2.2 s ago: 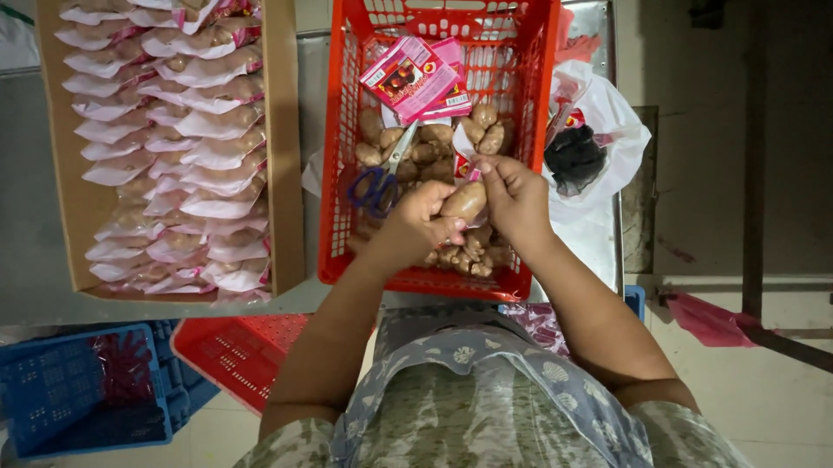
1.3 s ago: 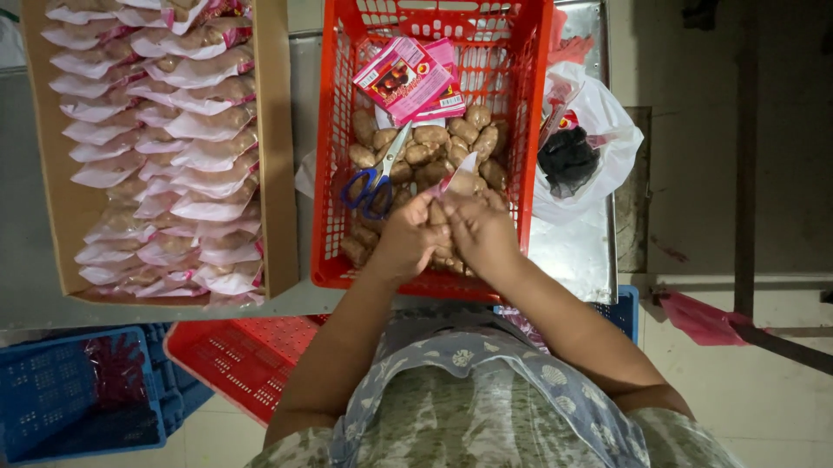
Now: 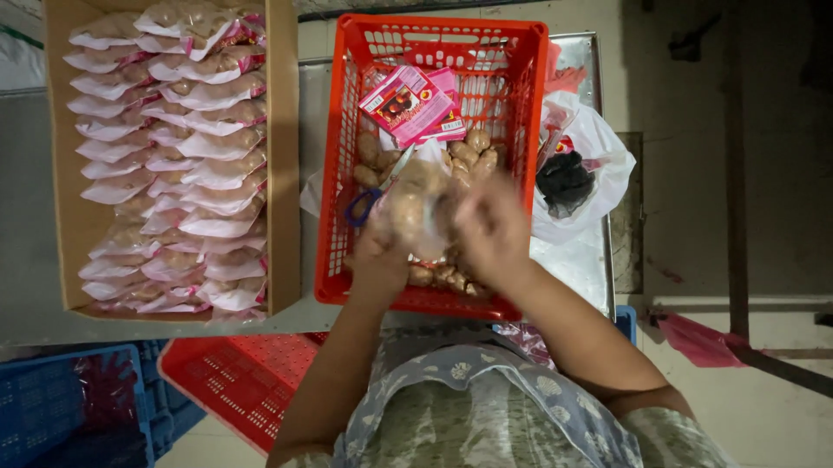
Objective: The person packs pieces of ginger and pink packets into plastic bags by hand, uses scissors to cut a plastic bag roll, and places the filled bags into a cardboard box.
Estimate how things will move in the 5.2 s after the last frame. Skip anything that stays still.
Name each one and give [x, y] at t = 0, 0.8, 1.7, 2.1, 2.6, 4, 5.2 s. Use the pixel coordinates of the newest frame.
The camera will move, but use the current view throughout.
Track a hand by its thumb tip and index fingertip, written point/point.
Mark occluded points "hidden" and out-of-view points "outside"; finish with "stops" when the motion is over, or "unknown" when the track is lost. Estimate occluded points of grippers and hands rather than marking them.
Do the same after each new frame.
pink and clear plastic bag: [422, 208] [438, 204] [445, 206] [442, 200] [449, 201] [442, 209] [440, 204]
bunch of wrapped brown ginger pieces: [416, 212] [441, 204] [449, 209] [447, 202] [450, 205] stops
left hand: [433, 219]/[411, 186] [425, 228]/[411, 190] [427, 235]/[423, 229] [435, 230]/[429, 213] [433, 216]/[430, 222] [439, 184]/[424, 189] [427, 232]/[406, 236]
right hand: [465, 207]/[461, 195] [456, 211]/[445, 181] [456, 210]/[449, 203] [457, 210]/[445, 205] [459, 204]/[452, 200] [490, 178]/[429, 177] [483, 177]/[437, 183]

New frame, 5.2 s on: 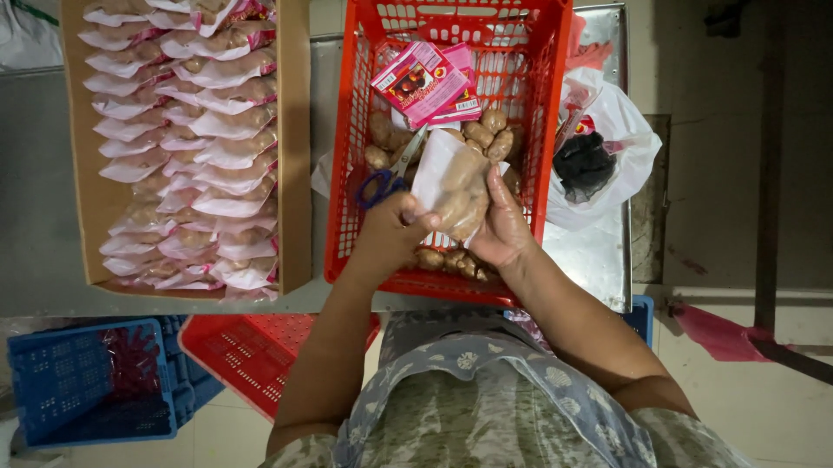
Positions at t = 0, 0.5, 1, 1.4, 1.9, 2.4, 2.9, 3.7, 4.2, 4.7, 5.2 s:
pink and clear plastic bag: [450, 186] [453, 192] [453, 205] [449, 232] [226, 235] outside outside outside stops
pink and clear plastic bag: hidden hidden hidden hidden hidden hidden hidden [419, 74] [425, 73] [451, 69] [451, 97]
pink and clear plastic bag: [419, 82] [419, 82] [419, 82] [419, 82] [419, 82] [419, 82] [419, 82] [419, 73] [425, 75] [449, 70] [449, 97]
bunch of wrapped brown ginger pieces: [459, 192] [460, 197] [454, 209] [441, 239] [207, 234] outside outside outside hidden hidden hidden
left hand: [437, 215]/[415, 219] [458, 178]/[431, 166] [452, 182]/[446, 191] [416, 201]/[413, 198] [201, 209]/[206, 220] outside [205, 5]/outside [253, 173]/[253, 165] [288, 180]/[290, 174] [334, 178]/[337, 173] [426, 156]/[414, 120]
right hand: [496, 159]/[448, 165] [501, 164]/[447, 164] [496, 167]/[448, 170] [486, 167]/[453, 167] [476, 214]/[476, 206] [437, 226]/[436, 219] [440, 214]/[442, 208] [408, 121]/[417, 112] [436, 101]/[436, 104] [456, 98]/[462, 98] [460, 102]/[467, 111]

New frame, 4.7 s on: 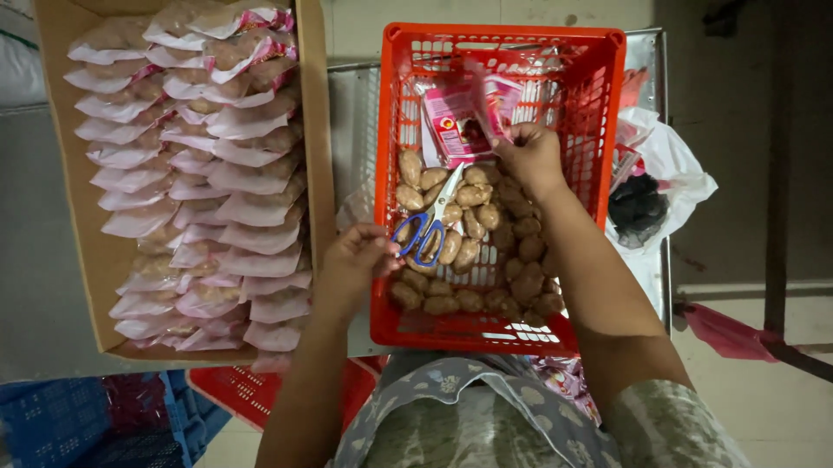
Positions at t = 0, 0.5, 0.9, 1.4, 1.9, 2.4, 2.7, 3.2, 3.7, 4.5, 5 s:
pink and clear plastic bag: [489, 107] [506, 149] [546, 171] [552, 162] [608, 193] [544, 251] [524, 241] [536, 261] [584, 283] [653, 315] [652, 313]
pink and clear plastic bag: [487, 107] [502, 149] [534, 176] [532, 162] [495, 137] [447, 111] stops
bunch of wrapped brown ginger pieces: hidden hidden hidden hidden hidden hidden hidden hidden [494, 235] [493, 215] [490, 250]
left hand: [383, 241]/[383, 232] [480, 212]/[464, 173] [506, 181]/[509, 168] [510, 174]/[503, 166] [473, 162]/[477, 168] [524, 229]/[496, 167] [513, 267]/[527, 245] [519, 261]/[511, 255] [555, 320]/[554, 298] [489, 228]/[505, 215] [490, 261]/[493, 265]
right hand: [496, 137]/[501, 136] [515, 155]/[521, 162] [536, 168]/[548, 176] [571, 180]/[578, 173] [636, 197]/[641, 195] [559, 263]/[553, 242] [524, 278]/[527, 262] [571, 287]/[639, 272] [631, 289]/[628, 278] [718, 317]/[721, 306] [706, 311]/[710, 300]

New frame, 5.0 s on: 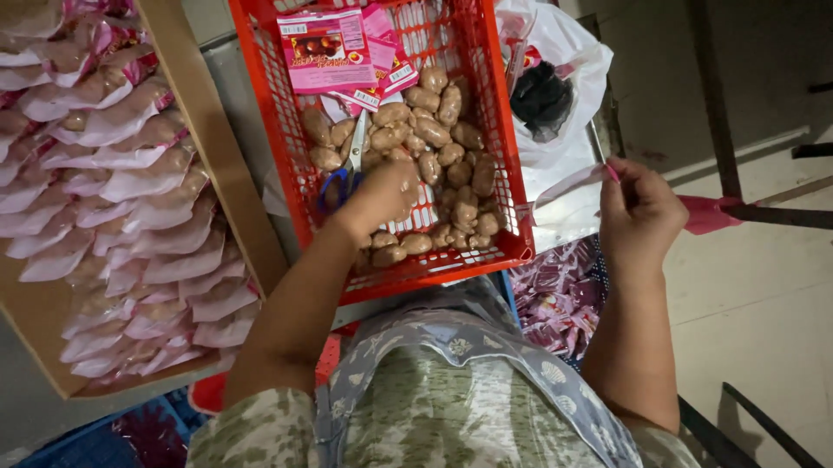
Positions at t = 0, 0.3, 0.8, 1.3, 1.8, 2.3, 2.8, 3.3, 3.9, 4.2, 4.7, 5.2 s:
pink and clear plastic bag: [568, 192] [565, 192] [584, 213] [584, 214] [574, 193] [504, 166] [466, 161] [461, 175] [449, 166] [459, 168] [411, 169] [420, 174]
bunch of wrapped brown ginger pieces: [404, 179] [417, 185] [438, 155] [426, 154] [342, 142] [379, 124] [433, 188] [439, 206] [444, 226] [434, 196] [410, 191] [427, 184]
left hand: [412, 193]/[416, 196] [433, 191]/[433, 196] [445, 118]/[446, 136] [433, 133]/[432, 142] [350, 146]/[344, 139] [410, 165]/[409, 134] [464, 204]/[453, 192] [439, 217]/[455, 161] [443, 231]/[451, 157] [447, 207]/[450, 169] [401, 170]/[395, 148] [424, 185]/[421, 155]
right hand: [615, 174]/[615, 160] [611, 172]/[611, 158] [635, 196]/[633, 183] [629, 198]/[628, 186] [611, 178]/[614, 163] [537, 134]/[533, 114] [482, 144]/[479, 125] [473, 158]/[468, 142] [462, 159]/[457, 146] [445, 167]/[443, 158] [398, 214]/[385, 176] [418, 235]/[416, 174]

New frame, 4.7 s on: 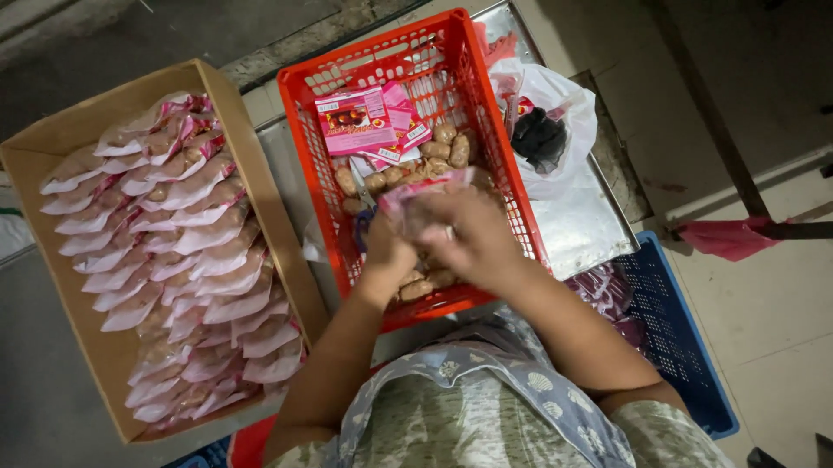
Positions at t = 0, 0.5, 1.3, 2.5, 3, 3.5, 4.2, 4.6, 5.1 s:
pink and clear plastic bag: [427, 202] [434, 204] [447, 202] [466, 204] [461, 199] [467, 187] [465, 197] [466, 211] [458, 231]
bunch of wrapped brown ginger pieces: [427, 218] [440, 209] [452, 202] [472, 207] [466, 202] [469, 189] [467, 200] [468, 214] [456, 235]
left hand: [419, 205]/[413, 190] [438, 211]/[434, 188] [433, 209]/[416, 190] [434, 235]/[441, 190] [439, 229]/[431, 221] [458, 232]/[441, 239] [482, 215]/[442, 179] [452, 192]/[441, 206] [455, 188]/[454, 197]
right hand: [417, 236]/[404, 206] [437, 258]/[432, 207] [438, 225]/[437, 206] [499, 174]/[459, 189] [493, 178]/[457, 188] [496, 171]/[456, 170] [497, 188]/[462, 178] [503, 177]/[454, 180] [526, 182]/[465, 185]

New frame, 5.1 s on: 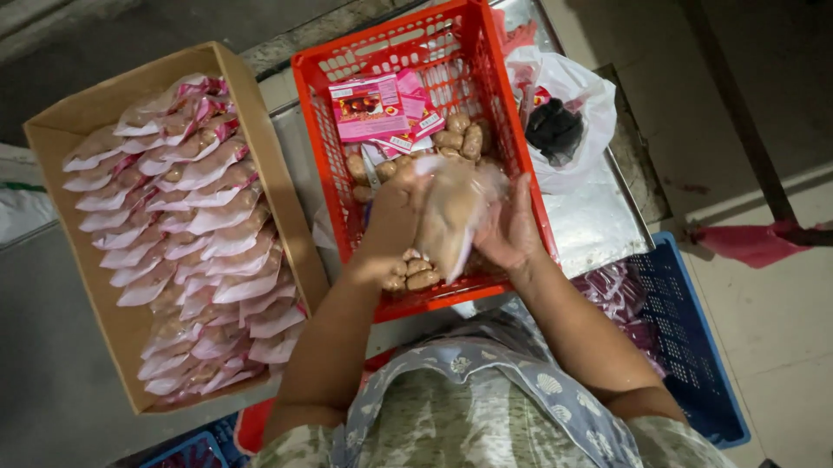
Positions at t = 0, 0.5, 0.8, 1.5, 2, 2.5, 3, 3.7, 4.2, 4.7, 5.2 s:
pink and clear plastic bag: [456, 214] [444, 193] [444, 184] [426, 191] [428, 195] [328, 214] [182, 153] [165, 88] [164, 79] stops
pink and clear plastic bag: [368, 108] [368, 108] [368, 108] [368, 108] [368, 108] [368, 108] [368, 108] [368, 108] [368, 108] [371, 97] [410, 140]
bunch of wrapped brown ginger pieces: [453, 218] [452, 195] [454, 189] [433, 196] [431, 199] [333, 218] [197, 153] [163, 84] [161, 75] stops
left hand: [453, 170]/[453, 181] [424, 178]/[409, 165] [426, 218]/[405, 190] [430, 180]/[401, 181] [416, 183]/[411, 183] [334, 212]/[330, 209] [141, 160]/[146, 140] [163, 105]/[135, 110] [359, 131]/[362, 118] [359, 123]/[361, 117] [432, 195]/[431, 181]
right hand: [529, 168]/[468, 171] [455, 183]/[446, 178] [451, 192]/[454, 171] [449, 166]/[419, 169] [423, 161]/[444, 172] [476, 181]/[465, 180] [475, 190]/[468, 188] [459, 201]/[453, 196] [451, 180]/[444, 177] [437, 182]/[432, 178] [411, 154]/[410, 175]

